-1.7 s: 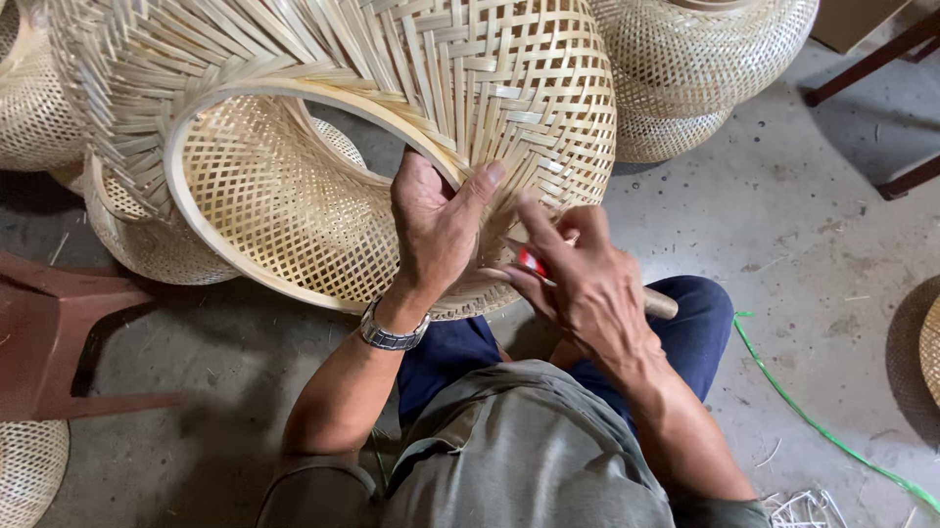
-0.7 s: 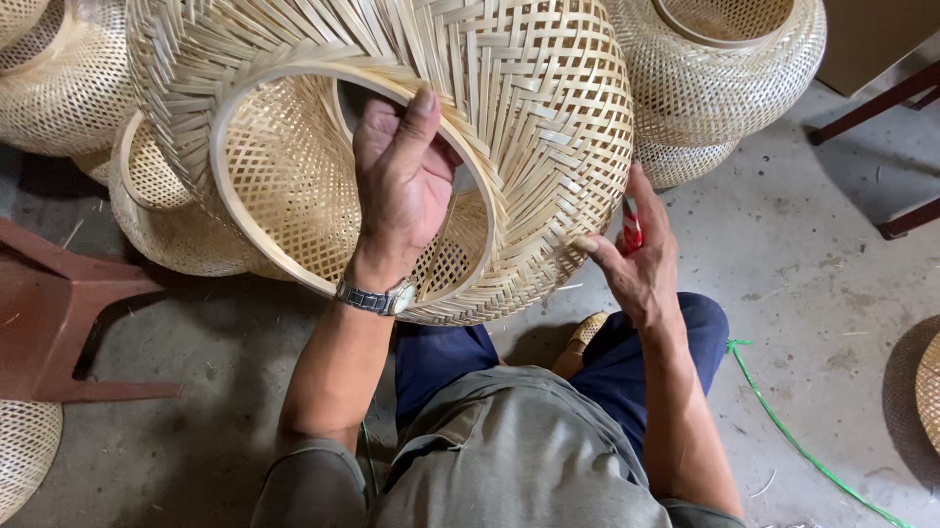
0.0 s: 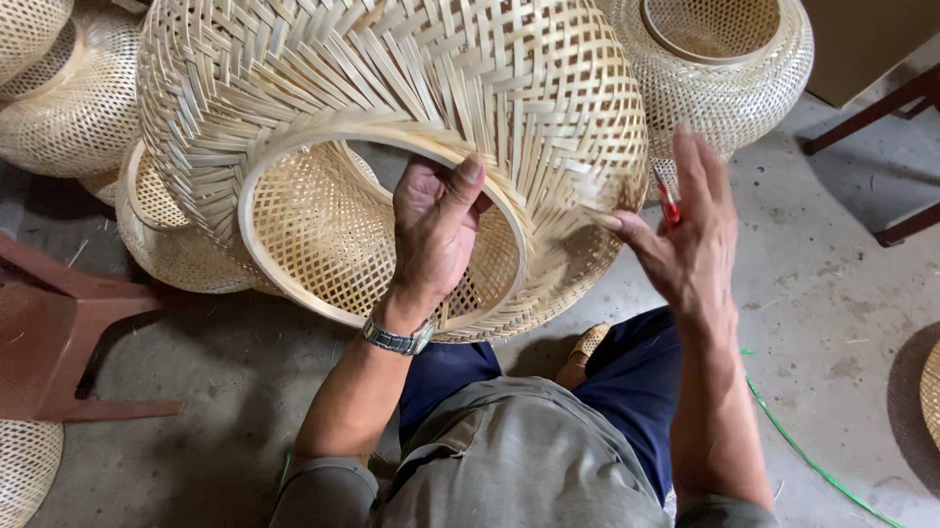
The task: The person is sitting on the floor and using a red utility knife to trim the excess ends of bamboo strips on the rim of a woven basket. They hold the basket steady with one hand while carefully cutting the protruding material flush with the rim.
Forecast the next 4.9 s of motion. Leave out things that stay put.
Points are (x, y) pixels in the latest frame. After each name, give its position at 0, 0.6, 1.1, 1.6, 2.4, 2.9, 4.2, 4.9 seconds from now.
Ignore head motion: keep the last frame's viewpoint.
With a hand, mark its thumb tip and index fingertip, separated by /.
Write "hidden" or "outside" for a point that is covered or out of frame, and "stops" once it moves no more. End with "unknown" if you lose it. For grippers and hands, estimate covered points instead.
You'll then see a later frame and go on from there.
large woven bamboo basket: (394, 132) (341, 122) (353, 117) (350, 117) (335, 117) (338, 119) (334, 123) (352, 125)
red utility knife with long handle: (673, 223) (629, 274) (578, 282) (578, 274) (601, 228) (638, 208) (649, 168) (574, 276)
left hand: (463, 170)/(474, 166) (469, 161)/(476, 140) (473, 170)/(473, 142) (471, 174)/(471, 150) (473, 172)/(470, 143) (470, 179)/(475, 159) (462, 176)/(466, 160) (460, 168)/(465, 148)
right hand: (602, 223)/(679, 132) (584, 248)/(592, 215) (534, 273)/(542, 199) (563, 257)/(543, 201) (540, 231)/(548, 146) (553, 208)/(525, 153) (582, 133)/(559, 88) (552, 241)/(532, 230)

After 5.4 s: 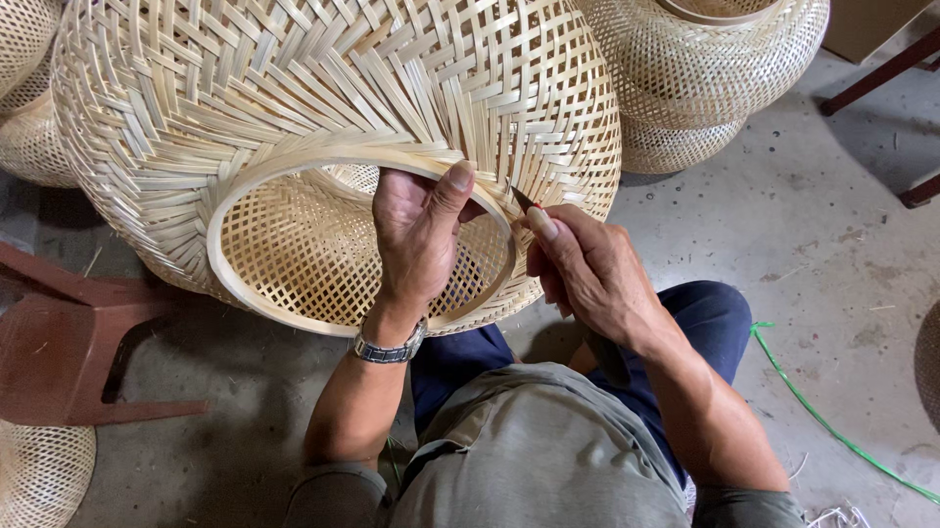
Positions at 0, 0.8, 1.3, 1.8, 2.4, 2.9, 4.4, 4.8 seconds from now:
large woven bamboo basket: (338, 129) (337, 125) (338, 127) (340, 129) (348, 126) (344, 136) (357, 139) (394, 133)
red utility knife with long handle: (566, 267) (583, 213) (576, 211) (672, 179) (578, 280) (585, 271) (583, 250) (678, 228)
left hand: (458, 175)/(457, 146) (460, 179)/(464, 157) (465, 180)/(469, 160) (454, 174)/(456, 154) (464, 175)/(467, 156) (480, 188)/(482, 171) (503, 184)/(495, 174) (542, 221)/(517, 183)
right hand: (543, 216)/(526, 245) (534, 217)/(561, 105) (520, 201)/(513, 134) (651, 162)/(703, 109) (561, 238)/(528, 214) (550, 210)/(552, 255) (554, 226)/(558, 248) (624, 205)/(669, 137)

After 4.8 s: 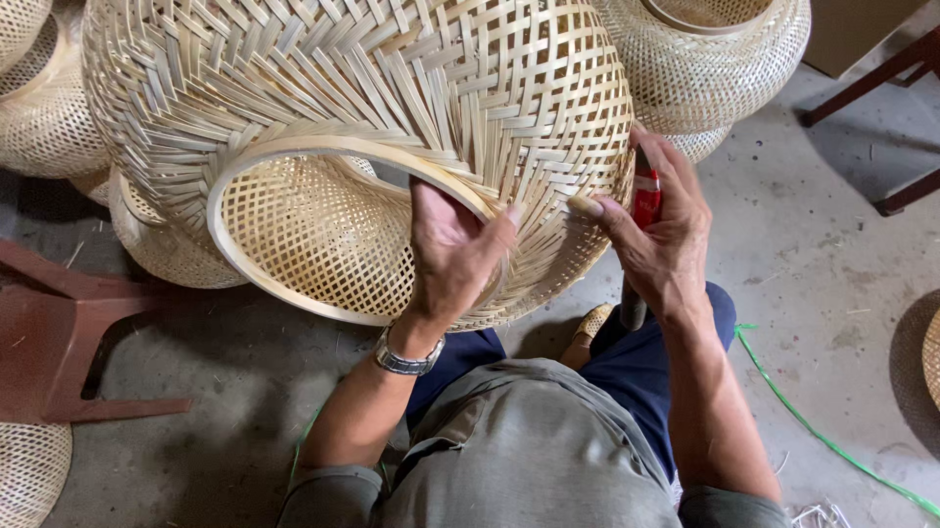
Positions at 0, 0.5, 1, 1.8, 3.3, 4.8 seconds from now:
large woven bamboo basket: (360, 123) (376, 126) (438, 118) (616, 236) (630, 255) (631, 253)
red utility knife with long handle: (643, 223) (661, 263) (687, 270) (806, 344) (786, 412) (783, 406)
left hand: (508, 214)/(483, 176) (551, 223)/(531, 189) (573, 242)/(549, 168) (661, 328)/(714, 271) (675, 347)/(714, 298) (671, 355)/(711, 305)
right hand: (591, 200)/(635, 132) (640, 239)/(637, 213) (638, 244)/(638, 211) (725, 343)/(720, 327) (732, 397)/(752, 357) (710, 384)/(708, 357)

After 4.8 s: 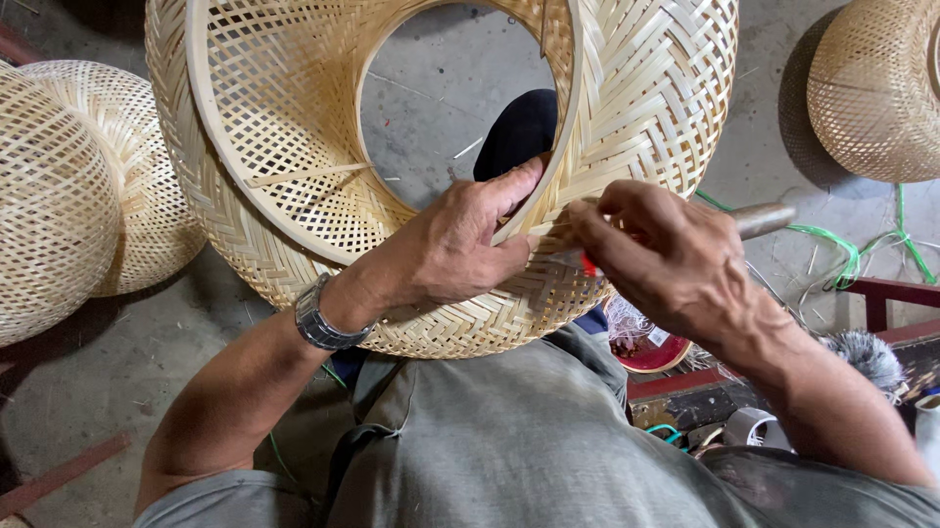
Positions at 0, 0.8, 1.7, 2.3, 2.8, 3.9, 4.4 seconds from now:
large woven bamboo basket: (441, 117) (448, 108) outside outside outside outside outside
red utility knife with long handle: (668, 242) (717, 212) (550, 44) (501, 21) (495, 29) (308, 155) (285, 101)
left hand: (531, 236)/(562, 150) (588, 214)/(573, 134) (243, 28)/outside (202, 79)/(218, 52) (25, 6)/(96, 3) outside outside
right hand: (590, 245)/(578, 216) (638, 205)/(712, 107) (455, 40)/outside (387, 75)/outside outside (236, 135)/(211, 9) (210, 112)/outside

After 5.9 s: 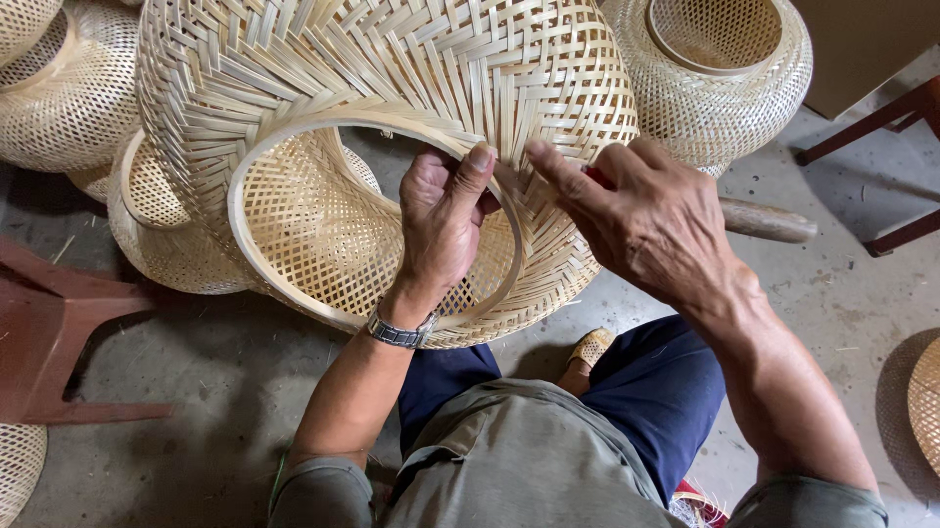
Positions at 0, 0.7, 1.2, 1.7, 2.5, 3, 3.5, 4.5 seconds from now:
large woven bamboo basket: (385, 125) (383, 123) (379, 123) (385, 123) (383, 122) (416, 137) (456, 135) (361, 148)
red utility knife with long handle: (668, 201) (674, 200) (682, 200) (676, 201) (669, 180) (712, 138) (718, 186) (649, 296)
left hand: (476, 158)/(491, 159) (477, 158)/(491, 158) (471, 160)/(488, 156) (478, 161)/(493, 156) (506, 182)/(503, 193) (522, 213)/(533, 208) (409, 101)/(410, 89) (388, 90)/(399, 86)
right hand: (559, 201)/(537, 140) (561, 200)/(520, 151) (556, 207)/(535, 135) (563, 196)/(512, 158) (598, 157)/(613, 71) (642, 124)/(693, 31) (666, 154)/(689, 91) (617, 258)/(616, 239)

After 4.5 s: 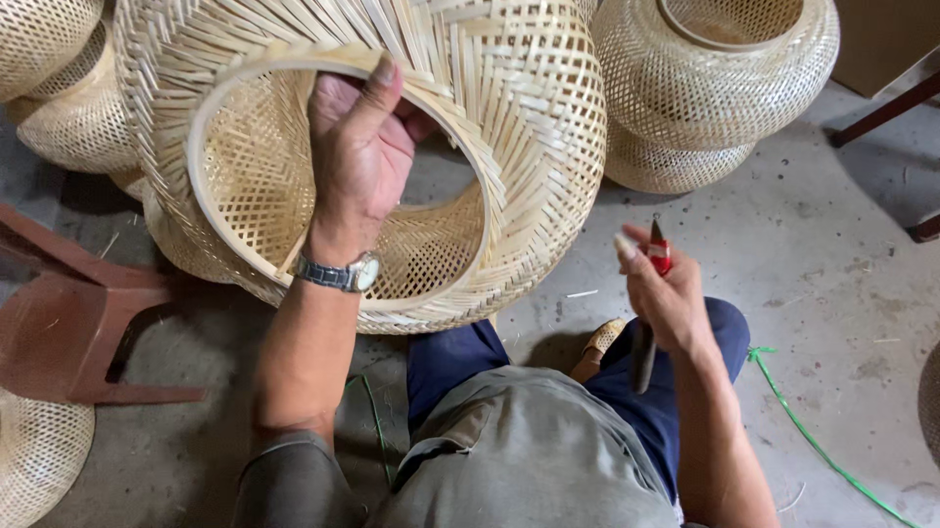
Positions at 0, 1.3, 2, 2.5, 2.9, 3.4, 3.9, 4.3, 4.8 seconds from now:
large woven bamboo basket: (360, 125) (376, 137) (398, 142) (401, 142) (412, 142) (406, 139) (428, 156) (432, 160) (422, 153)
red utility knife with long handle: (654, 286) (636, 261) (608, 250) (594, 247) (635, 268) (629, 255) (634, 244) (632, 248) (647, 269)
left hand: (386, 68)/(396, 64) (347, 67)/(361, 44) (355, 94)/(374, 104) (364, 97)/(379, 99) (368, 91)/(380, 97) (358, 91)/(369, 86) (371, 86)/(381, 89) stops
right hand: (621, 246)/(623, 228) (579, 239)/(615, 184) (572, 218)/(576, 193) (564, 229)/(576, 193) (597, 228)/(607, 215) (569, 240)/(588, 202) (571, 275)/(571, 213) (569, 276)/(573, 218) (581, 253)/(601, 222)

